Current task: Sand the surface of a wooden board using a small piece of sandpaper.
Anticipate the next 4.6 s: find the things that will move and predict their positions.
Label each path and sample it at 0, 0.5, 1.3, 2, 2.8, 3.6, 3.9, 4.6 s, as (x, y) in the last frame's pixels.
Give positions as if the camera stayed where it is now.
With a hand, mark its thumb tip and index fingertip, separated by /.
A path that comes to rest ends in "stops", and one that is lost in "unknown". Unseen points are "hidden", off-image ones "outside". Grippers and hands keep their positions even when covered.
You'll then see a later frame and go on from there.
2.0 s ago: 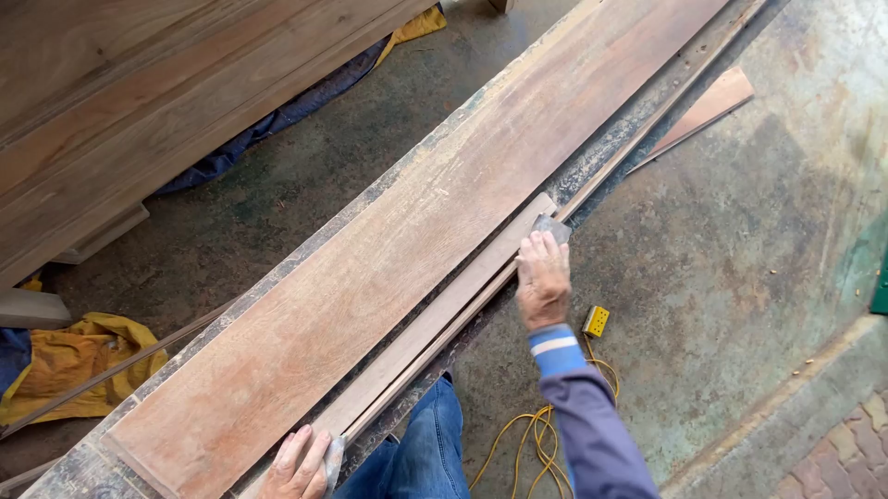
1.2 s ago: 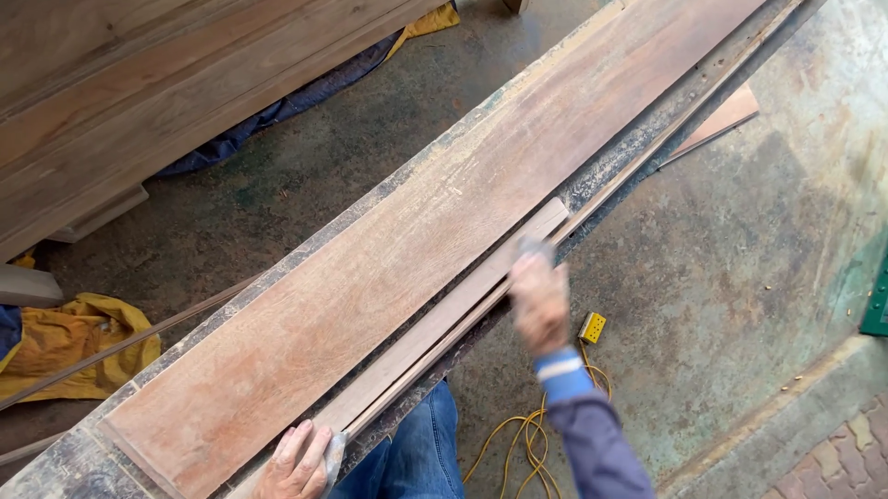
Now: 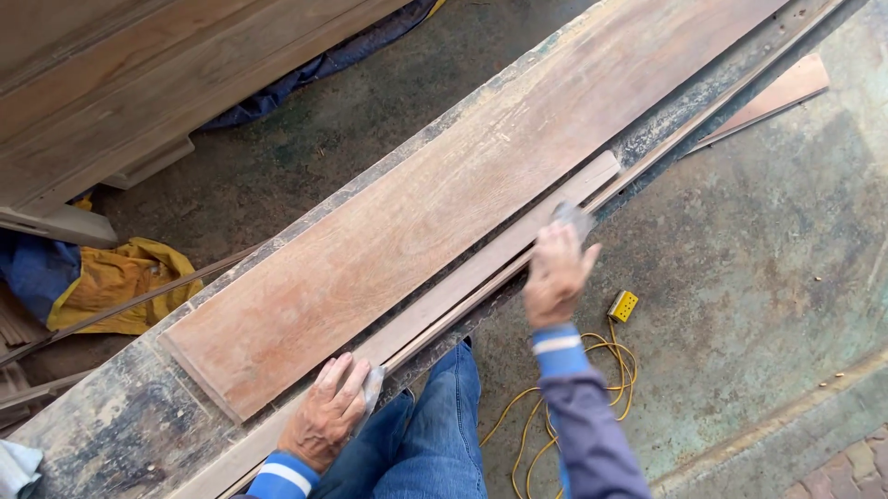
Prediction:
dark grey folded sandpaper: (573, 220) (557, 237) (468, 282) (553, 218) (601, 186) (586, 197) (475, 281) (559, 236)
long thin wooden moulding strip: (538, 251) (528, 264) (523, 262) (528, 244) (531, 251) (531, 256) (532, 256) (522, 267)
left hand: (357, 408)/(371, 377) (356, 404)/(372, 375) (357, 403)/(363, 378) (359, 401)/(360, 379) (348, 402)/(341, 390) (348, 403)/(344, 392) (348, 402)/(350, 385) (355, 418)/(362, 388)
right hand: (546, 244)/(536, 241) (529, 259)/(527, 245) (460, 309)/(449, 307) (515, 255)/(516, 236) (570, 217)/(569, 208) (549, 232)/(542, 236) (470, 313)/(463, 305) (525, 273)/(513, 275)

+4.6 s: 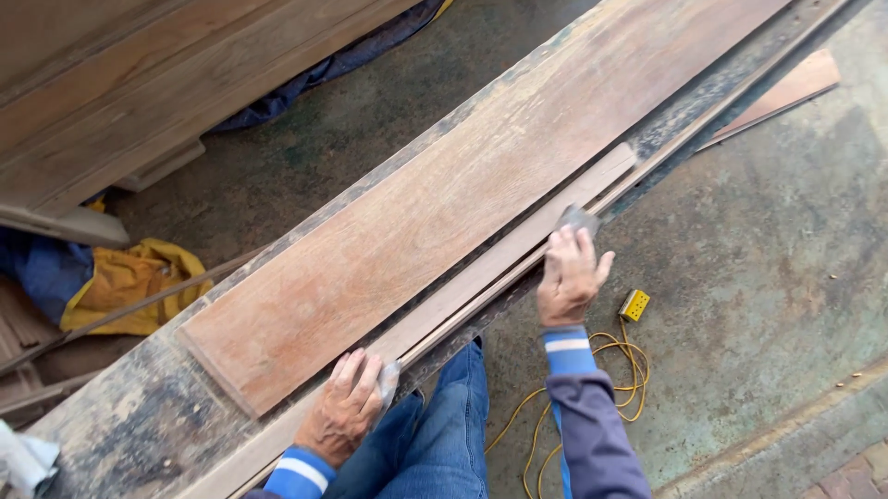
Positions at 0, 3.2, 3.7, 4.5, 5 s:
dark grey folded sandpaper: (579, 222) (657, 137) (665, 126) (518, 272) (547, 252)
light blue-grey folded sandpaper: (388, 381) hidden hidden (377, 397) (375, 395)
long thin wooden moulding strip: (541, 254) hidden hidden (553, 227) (559, 227)
right hand: (544, 259)/(532, 262) (633, 146)/(639, 133) (644, 144)/(647, 132) (488, 309)/(498, 287) (510, 275)/(521, 251)

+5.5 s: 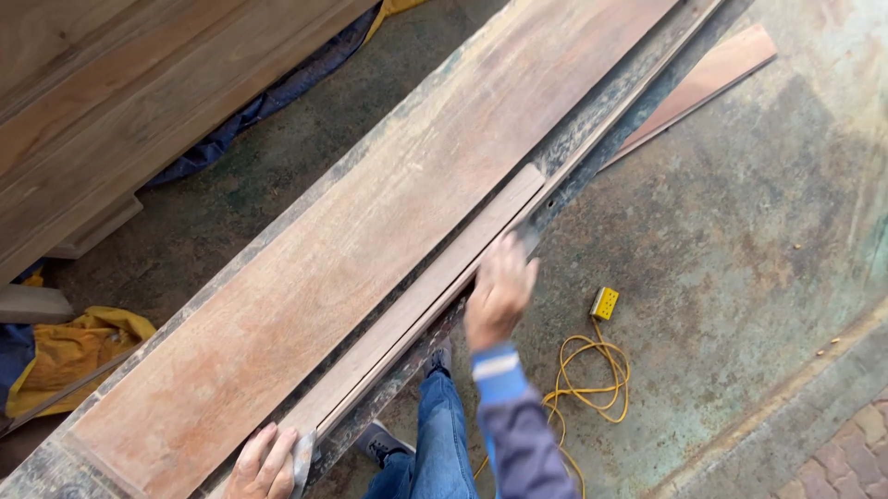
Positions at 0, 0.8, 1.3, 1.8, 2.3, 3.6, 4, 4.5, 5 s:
dark grey folded sandpaper: (523, 240) (572, 204) (433, 319) (370, 396) (385, 383) (598, 170) (463, 321) (459, 333) (340, 426)
light blue-grey folded sandpaper: (302, 459) (309, 470) (317, 453) (308, 456) (308, 457) (323, 459) (328, 441) outside outside
long thin wooden moulding strip: (483, 261) (498, 257) (490, 269) (476, 270) (479, 269) (510, 250) (486, 274) (454, 323) (460, 303)
left hand: (290, 463)/(288, 450) (297, 471)/(294, 461) (298, 471)/(300, 450) (296, 474)/(301, 444) (296, 477)/(304, 446) (308, 477)/(310, 450) (314, 478)/(316, 443) outside outside/(261, 493)
right hand: (486, 256)/(498, 237) (543, 210)/(550, 193) (400, 354)/(405, 332) (333, 441)/(328, 433) (360, 425)/(355, 402) (561, 191)/(568, 169) (431, 360)/(432, 335) (435, 361)/(436, 337) (310, 473)/(310, 445)

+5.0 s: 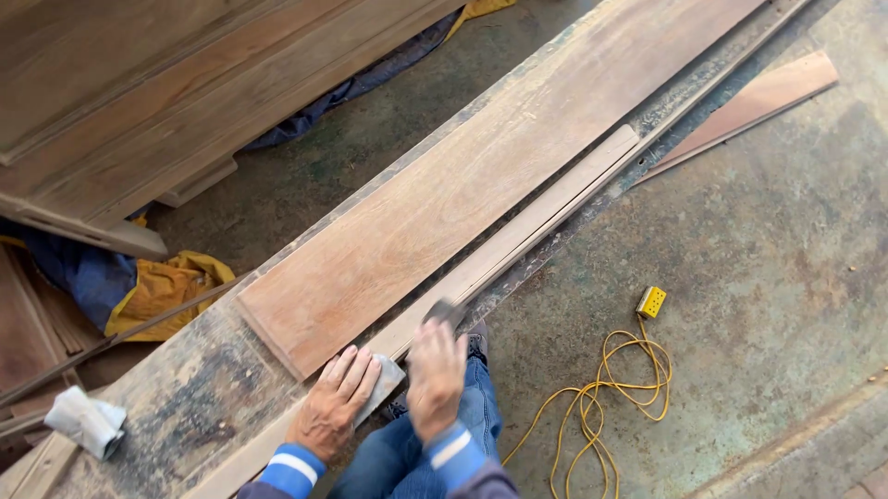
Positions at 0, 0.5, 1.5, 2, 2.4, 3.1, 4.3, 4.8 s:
dark grey folded sandpaper: (444, 316) (474, 306) (515, 260) (491, 257) (482, 279) (570, 211) (588, 261) (550, 254)
light blue-grey folded sandpaper: (382, 384) (381, 378) (384, 376) hidden hidden (395, 367) (430, 371) (399, 382)
long thin wooden moulding strip: (555, 220) (560, 211) (571, 204) hidden hidden (573, 204) (526, 292) (466, 329)
right hand: (417, 353)/(420, 328) (444, 325)/(453, 307) (483, 283)/(489, 265) (466, 285)/(465, 271) (483, 297)/(479, 282) (543, 238)/(545, 221) (609, 253)/(591, 238) unknown

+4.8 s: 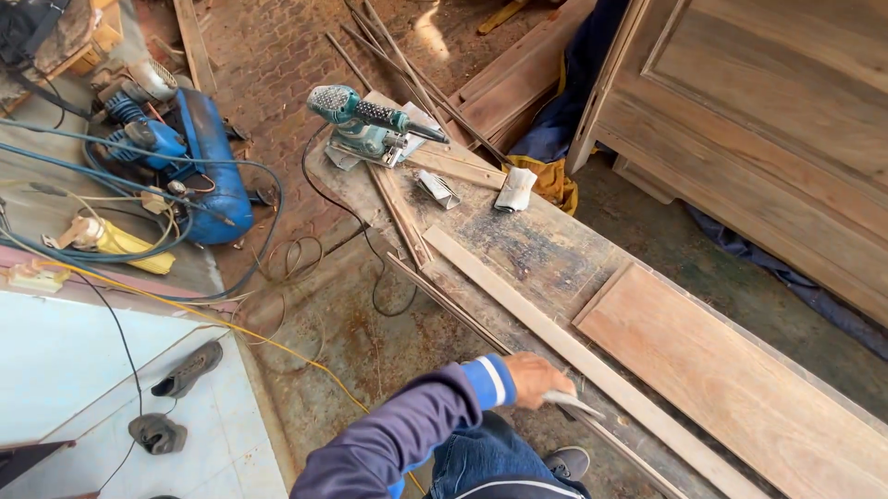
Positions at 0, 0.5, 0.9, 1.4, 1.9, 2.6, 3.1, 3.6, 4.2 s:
dark grey folded sandpaper: outside outside (654, 433) (620, 401) outside outside outside outside (731, 477)
light blue-grey folded sandpaper: (572, 403) (516, 310) (573, 331) (575, 375) (576, 380) (574, 385) (594, 378) (569, 370) (587, 370)
long thin wooden moulding strip: (652, 474) (638, 439) (623, 396) (645, 419) (668, 439) (675, 455) (682, 458) (661, 442) (663, 421)
left hand: (541, 397)/(570, 397) (497, 304)/(513, 304) (540, 319)/(583, 320) (545, 353)/(591, 362) (554, 369)/(594, 366) (551, 372)/(584, 383) (575, 376)/(609, 371) (548, 364)/(583, 362) (557, 357)/(597, 364)

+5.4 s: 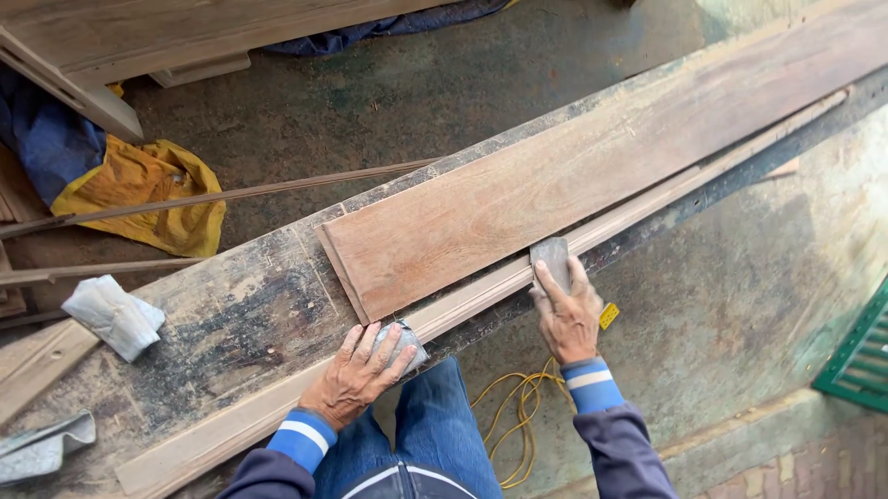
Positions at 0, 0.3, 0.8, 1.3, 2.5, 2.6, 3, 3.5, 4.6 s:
dark grey folded sandpaper: (551, 263) (549, 270) (506, 212) (503, 221) (482, 289) (478, 290) (484, 292) (466, 302) (475, 286)
long thin wooden moulding strip: (479, 298) (485, 295) (481, 298) (480, 303) (465, 304) (461, 305) stops
left hand: (381, 371)/(411, 345) (391, 369)/(417, 341) (392, 361)/(419, 336) stops
right hand: (529, 295)/(539, 266) (553, 283)/(563, 266) (548, 236)/(552, 201) (506, 234)/(503, 204) (482, 289)/(489, 281) (480, 289)/(484, 281) (487, 287)/(493, 282) (472, 295)/(477, 289) (479, 290)/(482, 281)

